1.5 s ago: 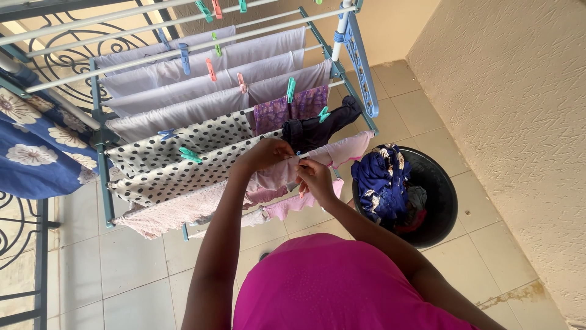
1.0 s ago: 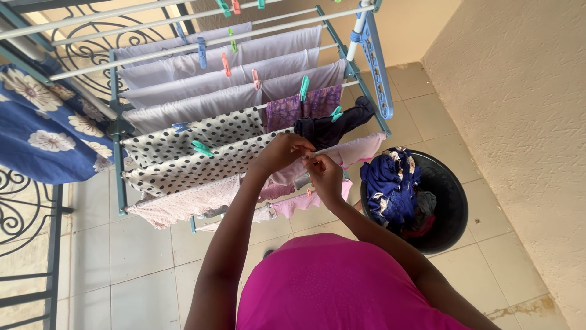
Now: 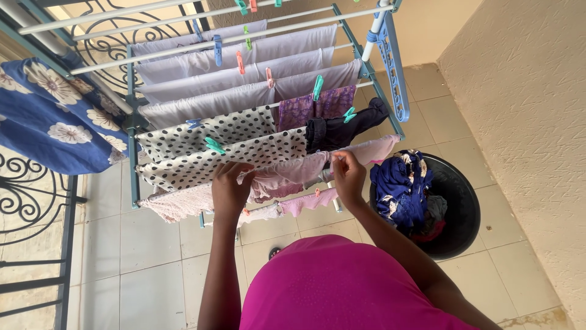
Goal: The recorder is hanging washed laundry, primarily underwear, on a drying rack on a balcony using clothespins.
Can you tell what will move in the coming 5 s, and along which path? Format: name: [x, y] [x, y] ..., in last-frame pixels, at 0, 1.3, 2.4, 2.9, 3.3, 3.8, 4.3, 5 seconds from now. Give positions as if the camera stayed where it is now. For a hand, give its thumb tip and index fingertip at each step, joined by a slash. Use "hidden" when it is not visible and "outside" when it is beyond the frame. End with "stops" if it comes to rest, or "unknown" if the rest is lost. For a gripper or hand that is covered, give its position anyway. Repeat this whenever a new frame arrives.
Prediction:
dusty pink underwear: [287, 175] [298, 165] [318, 174] [292, 177] [291, 177] [325, 171] stops
left hand: [254, 173]/[251, 169] [317, 150]/[318, 146] [326, 150]/[326, 149] [326, 159]/[326, 156] [327, 158]/[325, 151] [304, 151]/[305, 149] [305, 137]/[307, 134] [337, 110]/[335, 107]
right hand: [333, 157]/[333, 155] [328, 168]/[325, 155] [337, 152]/[339, 151] [337, 151]/[341, 152] [338, 157]/[341, 157] [350, 98]/[349, 100] [385, 3]/outside [396, 1]/[382, 5]

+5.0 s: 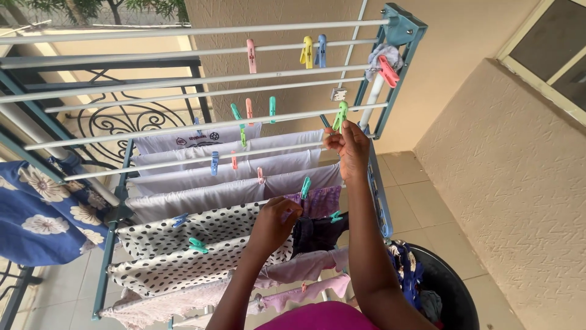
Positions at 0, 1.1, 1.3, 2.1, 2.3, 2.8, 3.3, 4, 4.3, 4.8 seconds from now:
light green clothespin: [341, 116] [307, 229] [322, 239] [317, 250] [316, 250] [329, 242] [341, 235] stops
pale pink lace underwear: [165, 304] [165, 304] [165, 304] [165, 304] [165, 304] [165, 304] [196, 296] [210, 288] [210, 285] [225, 276]
left hand: [299, 213]/[298, 209] [297, 228]/[300, 226] [302, 249]/[302, 240] [308, 252]/[307, 251] [308, 252]/[307, 251] [256, 244]/[258, 241] [98, 300]/[95, 301] [116, 308]/[115, 307] [121, 306]/[119, 303] [139, 277]/[138, 274]
right hand: [347, 123]/[338, 123] [306, 240]/[309, 214] [324, 249]/[327, 227] [324, 255]/[314, 240] [320, 258]/[311, 241] [309, 252]/[309, 242] [239, 272]/[245, 265] [248, 261]/[252, 260] [248, 264]/[252, 263] [247, 235]/[250, 233]

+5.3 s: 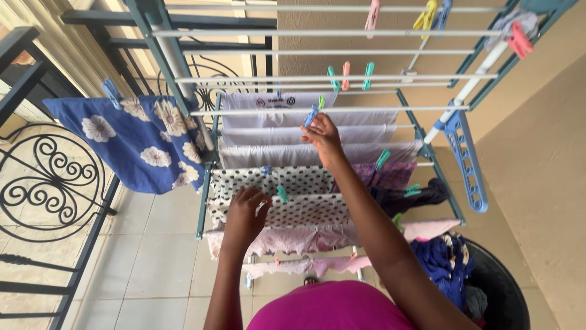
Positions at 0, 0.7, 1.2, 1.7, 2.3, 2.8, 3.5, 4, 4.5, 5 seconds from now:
pale pink lace underwear: [273, 240] [273, 240] [273, 240] [270, 254] [254, 258] [252, 252] stops
blue clothespin: [310, 116] [311, 121] [264, 188] [263, 238] [255, 249] [267, 248] stops
blue plastic hanger arm: [467, 160] [467, 160] [467, 160] [467, 160] [467, 160] [467, 160] [483, 176] [532, 157] [533, 136] [543, 134]
left hand: [266, 205]/[267, 202] [265, 194]/[265, 192] [256, 194]/[256, 188] [247, 251]/[247, 241] [243, 251]/[245, 248] [241, 248]/[242, 240] [297, 219]/[299, 215] [362, 197]/[364, 195] [365, 197]/[365, 194] [358, 185]/[358, 181]
right hand: [305, 128]/[310, 115] [308, 133]/[304, 133] [266, 199]/[265, 179] [264, 242]/[264, 231] [253, 255]/[255, 240] [346, 224]/[350, 218] [464, 225]/[491, 215] [544, 205]/[563, 197] [531, 170]/[570, 152] [437, 172]/[437, 170]

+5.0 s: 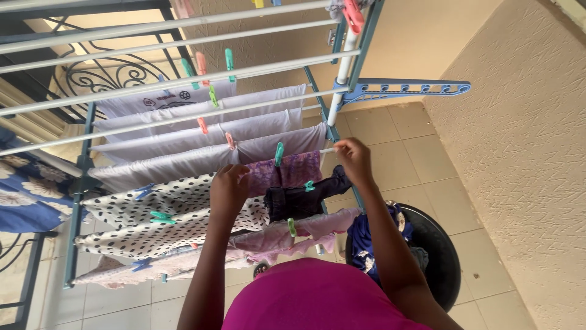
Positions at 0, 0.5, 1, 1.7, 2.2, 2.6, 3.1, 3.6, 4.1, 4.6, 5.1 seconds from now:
purple patterned underwear: [283, 172] [286, 175] [288, 178] [286, 177] [288, 176] [285, 176] [287, 171] [289, 175] [294, 172] [296, 176] [301, 174]
teal clothespin: [279, 153] [279, 153] [279, 153] [306, 148] [338, 160] [342, 159] [343, 150] [342, 151] [327, 155] [344, 138] [338, 144]
left hand: [247, 176]/[247, 171] [244, 169]/[246, 169] [242, 167]/[242, 167] [244, 168]/[244, 165] [243, 167]/[245, 164] [241, 167]/[244, 164] [231, 162]/[236, 157] [239, 168]/[243, 165] [275, 175]/[275, 165] [282, 179]/[283, 168] [284, 178]/[285, 168]
right hand: [340, 145]/[340, 143] [320, 159]/[325, 155] [325, 152]/[327, 150] [307, 146]/[305, 141] [330, 161]/[337, 160] [326, 161]/[333, 159] [337, 150]/[337, 147] [339, 152]/[338, 149] [329, 141]/[328, 141] [344, 132]/[345, 126] [341, 152]/[343, 151]

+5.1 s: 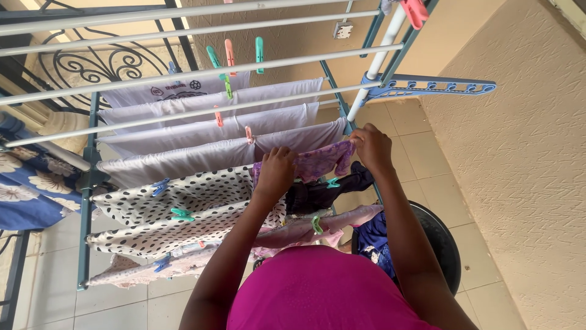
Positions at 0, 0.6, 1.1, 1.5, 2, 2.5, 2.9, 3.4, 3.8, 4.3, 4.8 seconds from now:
purple patterned underwear: [313, 162] [306, 166] [301, 169] [299, 167] [279, 175] stops
teal clothespin: [352, 132] [344, 140] [314, 150] [312, 151] [307, 151] stops
blue clothespin: [160, 186] [160, 186] [160, 186] [160, 186] [160, 186] [160, 186] [169, 182] [172, 174] [173, 171] stops
teal clothespin: [182, 215] [182, 215] [182, 215] [182, 215] [182, 215] [182, 215] [182, 215] [182, 215] [182, 215] [175, 207] [197, 206]
left hand: [295, 166]/[296, 156] [262, 165]/[266, 159] [263, 164]/[268, 159] [270, 165]/[272, 159] [210, 163]/[203, 155] [112, 192]/[109, 185] [106, 197]/[106, 187] [110, 194]/[110, 188] [122, 196]/[111, 188] [155, 206]/[151, 199] [147, 217]/[145, 212]
right hand: [351, 140]/[353, 139] [335, 144]/[337, 128] [312, 157]/[307, 146] [309, 158]/[305, 148] [293, 156]/[291, 147] [192, 192]/[186, 183] [170, 192]/[167, 175] [169, 177]/[173, 171] [174, 181]/[171, 169] [177, 223]/[183, 203] [201, 205]/[199, 196]

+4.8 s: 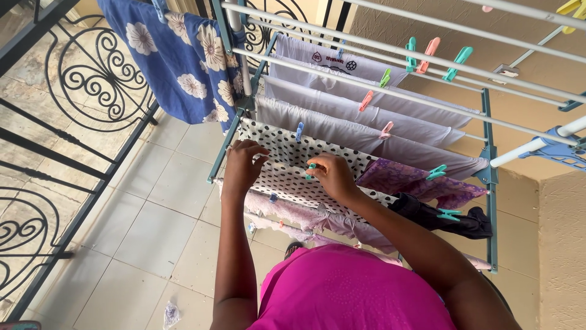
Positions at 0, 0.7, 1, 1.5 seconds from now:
teal clothespin: [436, 172] [437, 175] [438, 176] [453, 183]
left hand: [266, 158]/[267, 153] [215, 147]/[215, 142] [228, 136]/[229, 133] [298, 133]/[302, 128]
right hand: [308, 172]/[310, 163] [414, 135]/[411, 133] [449, 152]/[445, 153] [462, 184]/[458, 182]

